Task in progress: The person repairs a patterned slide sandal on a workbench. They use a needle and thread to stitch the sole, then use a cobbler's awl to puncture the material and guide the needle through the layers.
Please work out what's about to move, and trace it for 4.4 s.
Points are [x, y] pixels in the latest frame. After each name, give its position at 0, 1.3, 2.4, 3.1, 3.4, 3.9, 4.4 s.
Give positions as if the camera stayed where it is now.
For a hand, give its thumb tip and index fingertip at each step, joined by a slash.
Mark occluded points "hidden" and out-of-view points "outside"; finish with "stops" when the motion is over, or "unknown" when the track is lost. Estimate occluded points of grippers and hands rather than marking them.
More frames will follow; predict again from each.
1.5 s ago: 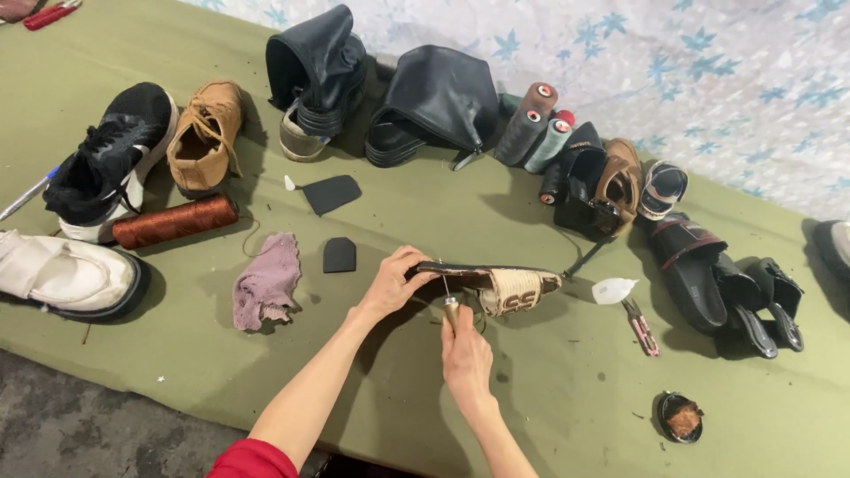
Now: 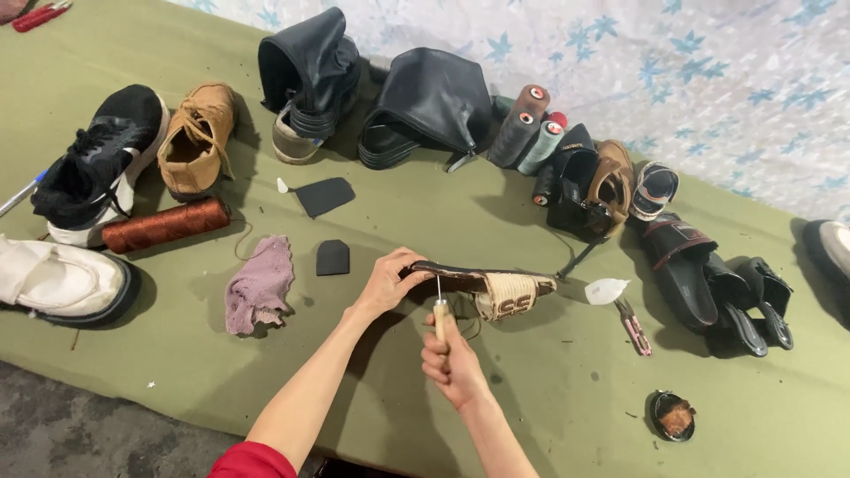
right hand: [448, 314]/[430, 323] [437, 327]/[445, 341] [437, 330]/[421, 329] [441, 307]/[424, 315] [438, 313]/[440, 325] [444, 303]/[431, 319] [444, 315]/[427, 326]

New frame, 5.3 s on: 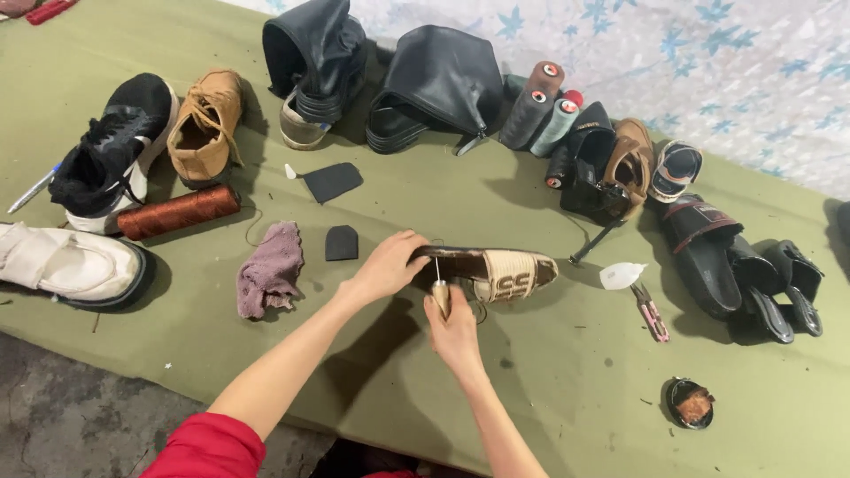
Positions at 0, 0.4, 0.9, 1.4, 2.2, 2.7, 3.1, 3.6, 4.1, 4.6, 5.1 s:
patterned slide sandal: [486, 271] [484, 270] [485, 268] [488, 256] [489, 259] [487, 259] [488, 262] [498, 286] [495, 284] [490, 283] [487, 281]
wooden-handled cobbler's awl: [440, 289] [443, 287] [445, 283] [442, 260] [442, 264] [441, 261] [442, 264] [449, 293] [446, 297] [440, 297] [439, 293]
dark stitching thread: [482, 313] [484, 312] [399, 214] [399, 214] [399, 214] [399, 214] [399, 214] [399, 214] [475, 337] stops
left hand: [426, 258]/[428, 248] [416, 213]/[410, 201] [433, 256]/[435, 242] [436, 246]/[446, 229] [433, 242]/[448, 232] [430, 241]/[446, 232] [430, 246]/[449, 235] [443, 272]/[470, 251] [432, 232]/[449, 222] [443, 246]/[444, 249] [434, 250]/[433, 248]
right hand: [430, 297]/[432, 298] [441, 302]/[452, 267] [441, 296]/[454, 262] [439, 270]/[449, 261] [440, 274]/[446, 265] [445, 255]/[443, 270] [447, 261]/[445, 262] [438, 296]/[452, 282] [439, 306]/[443, 301] [432, 299]/[439, 296] [443, 298]/[433, 296]

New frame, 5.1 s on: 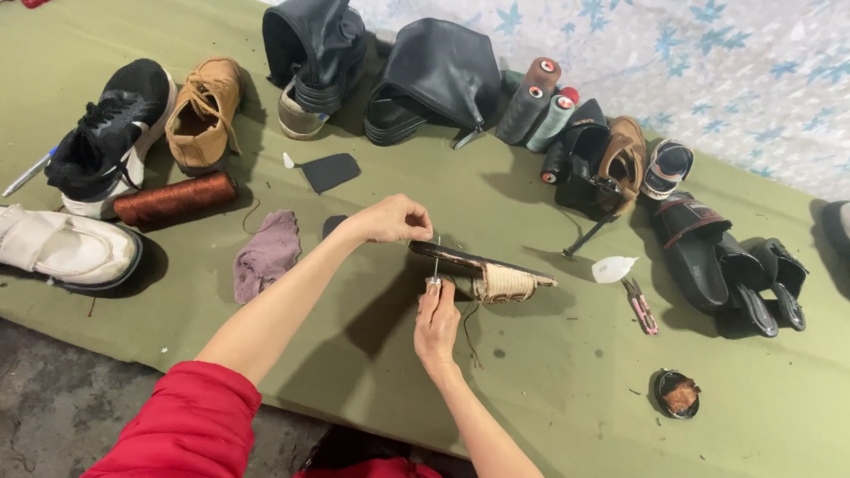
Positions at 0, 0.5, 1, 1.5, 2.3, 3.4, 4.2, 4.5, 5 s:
dark stitching thread: [466, 325] [467, 325] [467, 324] [469, 324] [470, 325] [471, 318] [471, 318] [474, 307] [474, 306]
left hand: [429, 240]/[428, 239] [431, 232]/[429, 232] [436, 234]/[432, 232] [451, 250]/[450, 248] [416, 223]/[411, 229] [427, 264]/[421, 237] [424, 251]/[424, 238] stops

